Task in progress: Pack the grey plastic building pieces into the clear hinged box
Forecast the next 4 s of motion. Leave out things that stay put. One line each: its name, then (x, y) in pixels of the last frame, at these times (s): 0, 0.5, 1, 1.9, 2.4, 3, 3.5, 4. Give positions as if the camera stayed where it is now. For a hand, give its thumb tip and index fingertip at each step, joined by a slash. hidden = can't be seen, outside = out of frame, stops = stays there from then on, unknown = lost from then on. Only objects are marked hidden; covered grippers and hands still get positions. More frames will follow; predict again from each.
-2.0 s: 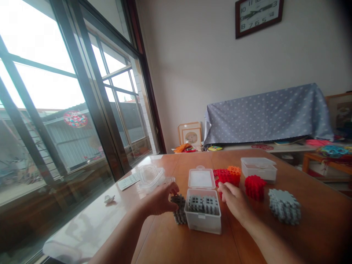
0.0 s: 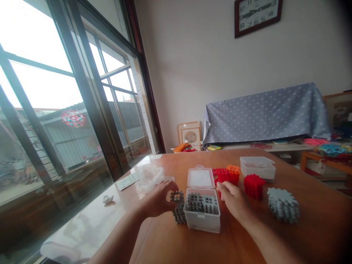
grey building piece: (177, 197) (201, 194) (203, 199) hidden hidden hidden hidden hidden
grey building piece: hidden hidden hidden (176, 201) (191, 193) (194, 200) (194, 202) hidden
left hand: (172, 206)/(178, 193) (202, 204)/(206, 194) (203, 204)/(212, 206) (172, 212)/(177, 197) (191, 202)/(192, 190) (191, 202)/(198, 202) (180, 198)/(187, 194) (172, 214)/(177, 199)

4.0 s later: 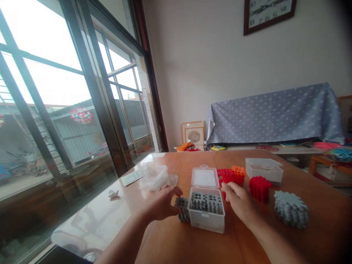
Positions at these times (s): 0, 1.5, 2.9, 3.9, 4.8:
grey building piece: hidden (185, 207) (196, 194) (199, 200) hidden
left hand: (176, 212)/(181, 197) (188, 191)/(195, 190) (193, 199)/(195, 189) (183, 193)/(183, 190) (182, 229)/(181, 200)
right hand: (223, 184)/(224, 195) (225, 183)/(225, 193) (223, 184)/(226, 196) (224, 185)/(229, 196) (234, 198)/(234, 205)

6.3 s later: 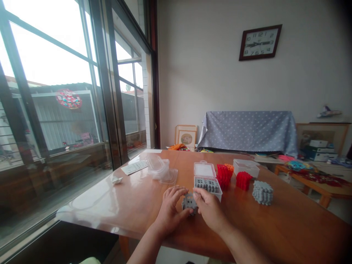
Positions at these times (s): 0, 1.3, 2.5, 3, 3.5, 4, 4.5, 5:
grey building piece: (189, 202) (203, 186) hidden hidden hidden hidden hidden hidden
grey building piece: hidden (189, 203) (190, 204) (203, 185) (201, 186) hidden hidden hidden
left hand: (193, 212)/(189, 194) (190, 210)/(187, 196) (191, 214)/(187, 192) (184, 206)/(184, 191) (187, 208)/(187, 195) (189, 216)/(188, 198) (186, 214)/(186, 197) (187, 209)/(182, 187)
right hand: (194, 195)/(191, 191) (204, 187)/(203, 194) (194, 196)/(194, 199) (209, 182)/(207, 181) (206, 188)/(204, 192) (204, 186)/(202, 191) (203, 187)/(198, 188) (196, 192)/(193, 191)

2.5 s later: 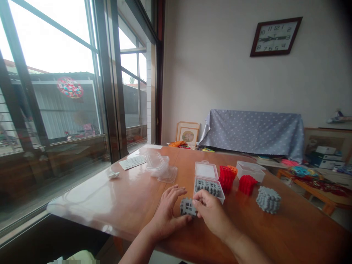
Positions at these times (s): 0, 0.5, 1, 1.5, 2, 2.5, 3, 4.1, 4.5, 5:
grey building piece: (189, 207) (204, 187) (202, 188) hidden hidden hidden hidden hidden hidden hidden
grey building piece: hidden (188, 205) (188, 205) (187, 207) (188, 206) (190, 200) (204, 188) (202, 189) hidden hidden
left hand: (190, 219)/(186, 194) (182, 209)/(183, 193) (186, 212)/(186, 198) (187, 221)/(187, 200) (184, 218)/(185, 199) (185, 213)/(181, 188) (182, 210)/(182, 190) (183, 218)/(186, 200) (183, 216)/(186, 199) (181, 211)/(179, 189)
right hand: (194, 199)/(194, 202) (211, 184)/(208, 183) (208, 191)/(205, 194) (205, 189)/(203, 194) (204, 191)/(199, 191) (196, 195)/(193, 194) (209, 185)/(206, 184) (208, 188)/(203, 189) (209, 188)/(204, 188) (195, 194)/(189, 190)

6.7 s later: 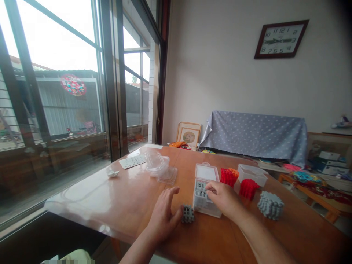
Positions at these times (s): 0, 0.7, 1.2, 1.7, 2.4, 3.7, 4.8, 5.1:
grey building piece: (188, 211) (186, 212) (189, 213) (218, 192) (216, 193) hidden hidden hidden
grey building piece: hidden hidden hidden (187, 209) (187, 211) (190, 213) (215, 194) (215, 193)
left hand: (179, 207)/(179, 191) (183, 223)/(186, 199) (185, 222)/(192, 205) (184, 210)/(186, 194) (186, 218)/(190, 201) (189, 221)/(191, 199) (186, 222)/(190, 200) (187, 218)/(191, 201)
right hand: (209, 192)/(206, 192) (211, 191)/(204, 190) (200, 206)/(192, 196) (225, 190)/(220, 188) (223, 196)/(220, 201) (199, 207)/(193, 206) (222, 196)/(216, 196) (222, 193)/(218, 194)

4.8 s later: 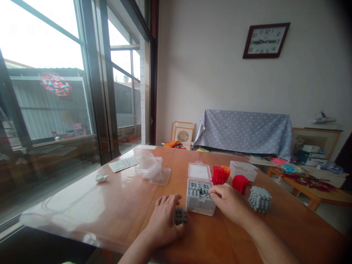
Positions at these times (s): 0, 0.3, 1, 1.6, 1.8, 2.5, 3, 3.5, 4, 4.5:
grey building piece: (180, 213) (180, 213) (178, 211) (179, 210) (180, 210) (208, 187) (207, 193) (206, 192) hidden hidden
left hand: (178, 224)/(182, 201) (179, 220)/(182, 202) (177, 219)/(180, 201) (176, 219)/(180, 198) (177, 219)/(180, 199) (178, 216)/(180, 197) (176, 223)/(181, 206) (176, 221)/(181, 206) (177, 219)/(181, 204) (177, 224)/(181, 205)
right hand: (214, 195)/(208, 195) (213, 192)/(209, 194) (200, 203)/(196, 204) (195, 208)/(191, 212) (190, 210)/(184, 202) (215, 183)/(213, 183) (212, 191)/(208, 189) (213, 193)/(208, 192) (213, 192)/(210, 193) (189, 209)/(183, 198)

